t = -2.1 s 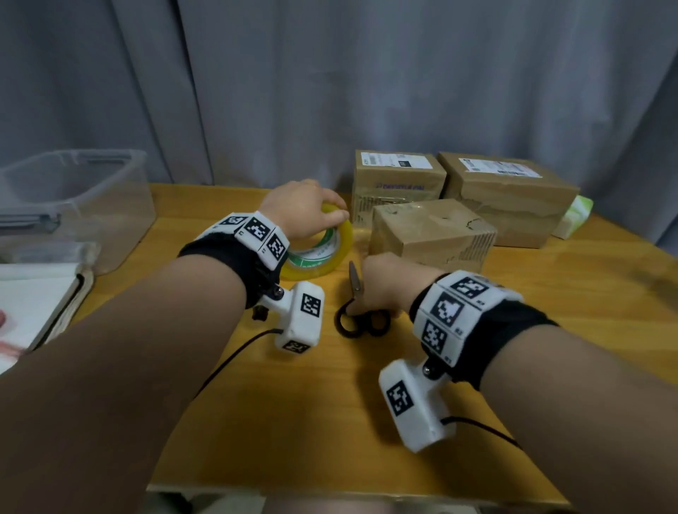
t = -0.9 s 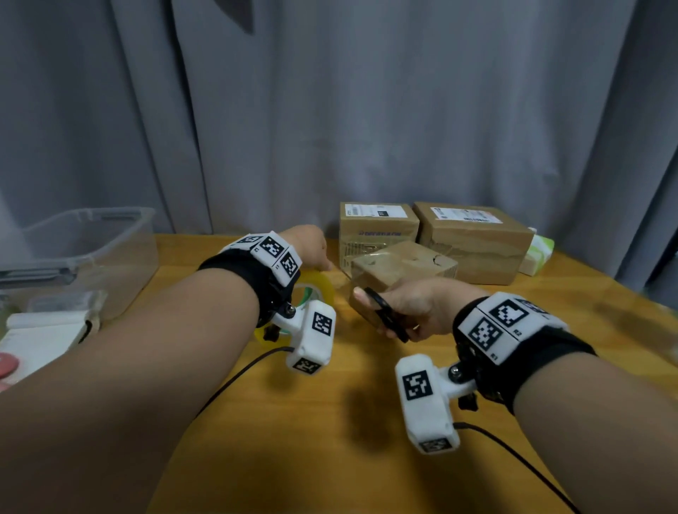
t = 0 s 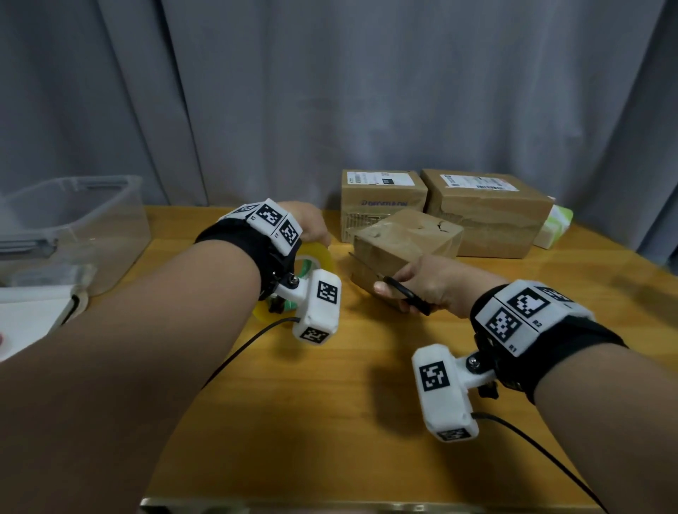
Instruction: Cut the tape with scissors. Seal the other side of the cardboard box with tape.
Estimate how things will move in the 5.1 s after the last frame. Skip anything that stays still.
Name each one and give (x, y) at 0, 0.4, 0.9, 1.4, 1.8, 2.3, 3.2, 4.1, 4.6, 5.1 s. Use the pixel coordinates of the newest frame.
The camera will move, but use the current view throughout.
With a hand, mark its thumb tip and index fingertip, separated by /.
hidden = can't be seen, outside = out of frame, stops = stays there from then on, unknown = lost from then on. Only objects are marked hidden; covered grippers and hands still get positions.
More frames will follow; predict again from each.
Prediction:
roll of clear yellowish packing tape: (300, 278) (286, 280) (299, 270) (303, 266) (303, 268) (291, 271) (289, 278) stops
black-handled scissors: (394, 285) (381, 311) stops
small plain cardboard box: (408, 250) (408, 250) (394, 242) (402, 241) (398, 251) (398, 251) (398, 251) (399, 254) (395, 254) (371, 257)
left hand: (332, 242)/(316, 241) (312, 234)/(311, 232) (315, 209)/(311, 213) (326, 213)/(322, 218) (323, 212)/(320, 217) (301, 212)/(303, 204) (311, 215)/(301, 227) (325, 256)/(318, 234) (381, 255)/(372, 233) (373, 222)/(360, 218)
right hand: (366, 284)/(381, 296) (387, 333)/(391, 319) (344, 225)/(342, 221) (369, 251)/(338, 236) (361, 242)/(337, 217) (311, 213)/(319, 222) (312, 225)/(318, 221) (397, 231)/(394, 232) (412, 220)/(403, 224) (408, 227)/(393, 219)

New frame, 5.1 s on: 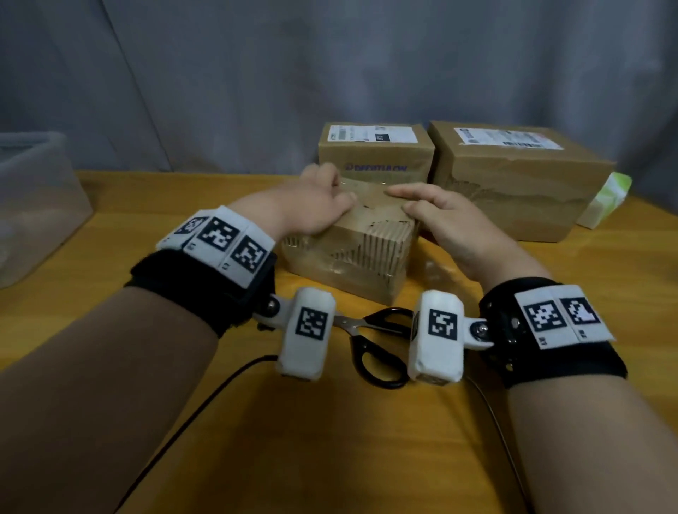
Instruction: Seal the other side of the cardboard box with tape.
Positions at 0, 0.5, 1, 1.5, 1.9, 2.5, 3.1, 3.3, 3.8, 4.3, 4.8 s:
roll of clear yellowish packing tape: (243, 275) (243, 275) (243, 275) (243, 275) (243, 275) (243, 275) (243, 275) (243, 275) (230, 241) (265, 223) (253, 233)
small plain cardboard box: (352, 242) (367, 241) (364, 239) (371, 236) (366, 237) (364, 234) (364, 237) (365, 237) (369, 237) (377, 243) (377, 243)
left hand: (354, 194)/(340, 188) (370, 191)/(377, 186) (329, 210)/(338, 205) (335, 211)/(359, 220) (347, 222)/(346, 223) (330, 199)/(326, 184) (334, 199)/(323, 207) (279, 205)/(264, 215) (246, 195)/(227, 177) (290, 140)/(264, 131) (248, 133)/(239, 172)
right hand: (402, 201)/(382, 190) (400, 215)/(388, 197) (382, 202)/(381, 195) (376, 204)/(354, 196) (376, 201)/(354, 196) (358, 203)/(350, 194) (339, 189)/(355, 199) (348, 194)/(353, 198) (366, 170)/(362, 166) (296, 156)/(314, 162) (300, 152)/(315, 157)

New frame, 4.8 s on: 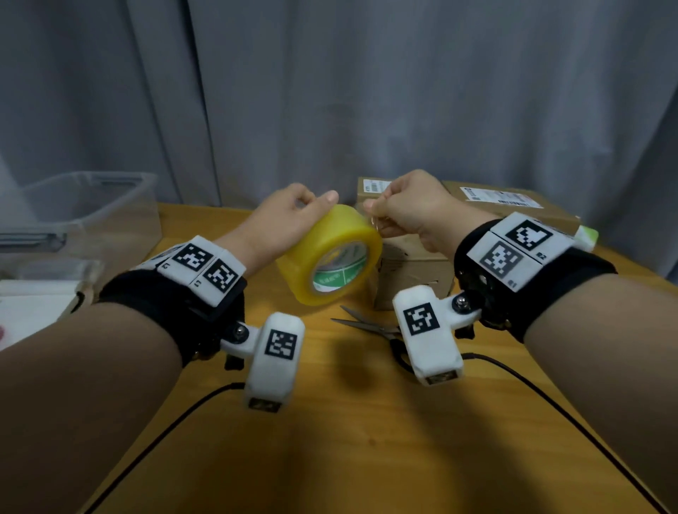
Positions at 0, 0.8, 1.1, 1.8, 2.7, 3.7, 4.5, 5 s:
roll of clear yellowish packing tape: (332, 255) (337, 269) (339, 271) (330, 271) (315, 281) (313, 284) stops
left hand: (336, 190)/(320, 214) (381, 229)/(340, 238) (384, 238)/(348, 236) (380, 232)/(360, 231) (349, 277)/(357, 246) (345, 277)/(351, 246) (361, 270)/(356, 249) (360, 271)/(353, 246)
right hand: (363, 202)/(376, 207) (411, 224)/(426, 232) (408, 234)/(430, 237) (379, 238)/(385, 226) (371, 241)/(384, 226) (375, 248)/(388, 223) (377, 252)/(387, 223) (372, 259)/(387, 223)

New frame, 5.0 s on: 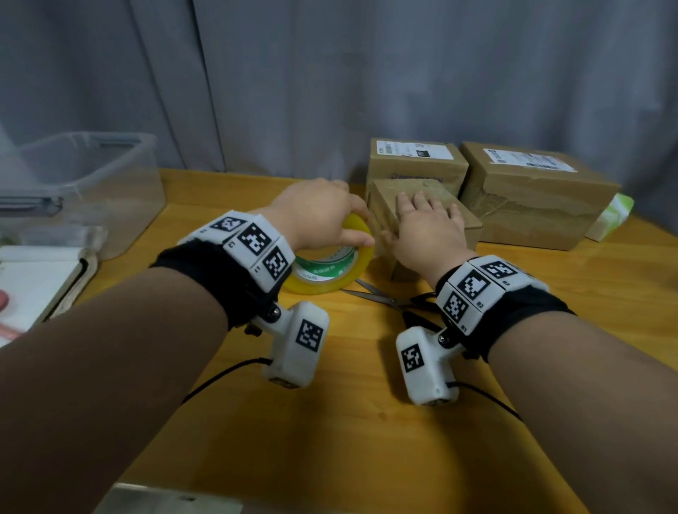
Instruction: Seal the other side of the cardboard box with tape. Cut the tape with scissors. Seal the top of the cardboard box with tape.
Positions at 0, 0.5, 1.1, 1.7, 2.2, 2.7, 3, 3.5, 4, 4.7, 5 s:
roll of clear yellowish packing tape: (326, 256) (333, 257) (337, 252) (347, 238) (333, 247) (338, 245) (336, 246) (305, 253) (295, 253) (309, 257) (324, 256)
black-handled scissors: (399, 304) (399, 304) (459, 304) (416, 291) (420, 293) (419, 283) (424, 293) (372, 302) stops
small plain cardboard box: (423, 228) (422, 226) (422, 226) (422, 226) (422, 226) (422, 226) (422, 226) (422, 226) (420, 223) (441, 253) (438, 260)
left hand: (372, 239)/(365, 213) (385, 216)/(368, 215) (378, 218)/(363, 220) (376, 223)/(364, 218) (384, 239)/(370, 229) (366, 230)/(347, 222) (366, 229)/(351, 222) (341, 210)/(337, 211) (335, 199)/(329, 203) (351, 199)/(346, 204) (364, 195)/(360, 200)
right hand: (386, 227)/(403, 189) (414, 236)/(409, 235) (437, 318)/(441, 307) (387, 257)/(394, 291) (379, 267)/(396, 297) (373, 276)/(400, 293) (378, 291)/(416, 308) (382, 267)/(402, 275) (393, 241)/(398, 192) (417, 218)/(460, 214) (392, 201)/(409, 222)

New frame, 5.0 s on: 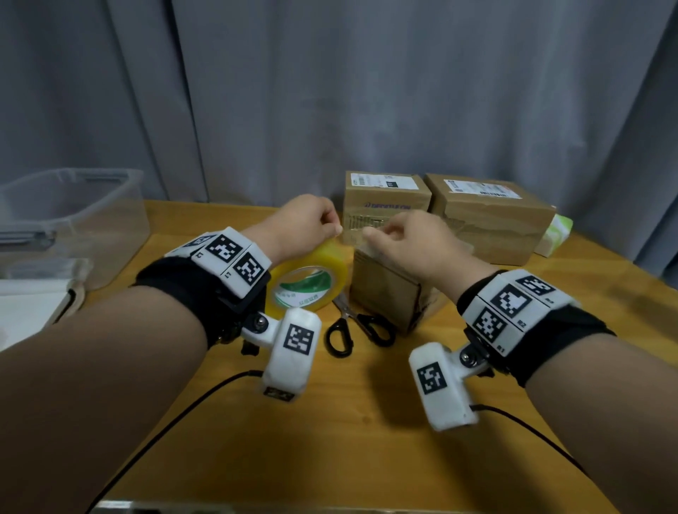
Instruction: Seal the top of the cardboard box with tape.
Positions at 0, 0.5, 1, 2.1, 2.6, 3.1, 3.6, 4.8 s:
roll of clear yellowish packing tape: (307, 278) (292, 275) (316, 279) (323, 294) (313, 267) (294, 273) (292, 269) (309, 272)
small plain cardboard box: (403, 284) (403, 284) (403, 284) (407, 283) (410, 265) (403, 267) (406, 264) (434, 261)
left hand: (341, 223)/(338, 227) (322, 251)/(298, 220) (350, 249)/(344, 220) (367, 276)/(355, 261) (350, 253)/(344, 220) (329, 265)/(327, 242) (324, 254)/(319, 215) (349, 260)/(346, 231)
right hand: (366, 228)/(382, 245) (327, 227)/(338, 238) (379, 190)/(392, 208) (370, 241)/(355, 231) (371, 229)/(377, 219) (367, 232)/(379, 220) (362, 235)/(386, 218) (387, 252)/(396, 217)

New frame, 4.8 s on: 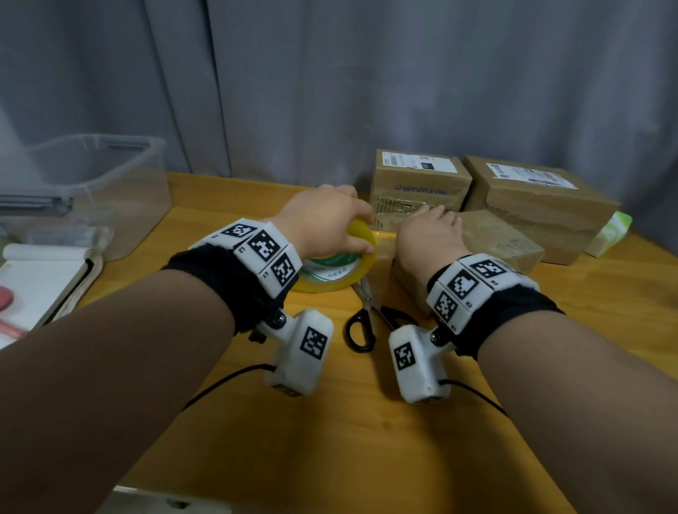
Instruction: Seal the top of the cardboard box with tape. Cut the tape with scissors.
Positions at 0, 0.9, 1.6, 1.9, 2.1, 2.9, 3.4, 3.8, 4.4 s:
roll of clear yellowish packing tape: (332, 258) (331, 256) (340, 260) (338, 259) (336, 259) (334, 258) (350, 252) (338, 257) (319, 265)
black-handled scissors: (369, 307) (369, 307) (460, 314) (436, 309) (416, 295) (410, 292) (404, 288) (410, 290) (418, 318)
left hand: (377, 247)/(374, 215) (376, 243)/(371, 220) (379, 257)/(379, 228) (374, 256)/(374, 228) (373, 255)/(372, 227) (373, 244)/(366, 227) (376, 238)/(362, 234) (374, 238)/(354, 231) (360, 224)/(356, 228)
right hand: (418, 240)/(430, 203) (370, 281)/(385, 290) (441, 329)/(461, 328) (404, 281)/(419, 313) (384, 265)/(399, 303) (380, 270)/(397, 320) (381, 268)/(399, 305) (392, 281)/(411, 308) (400, 345)/(436, 336)

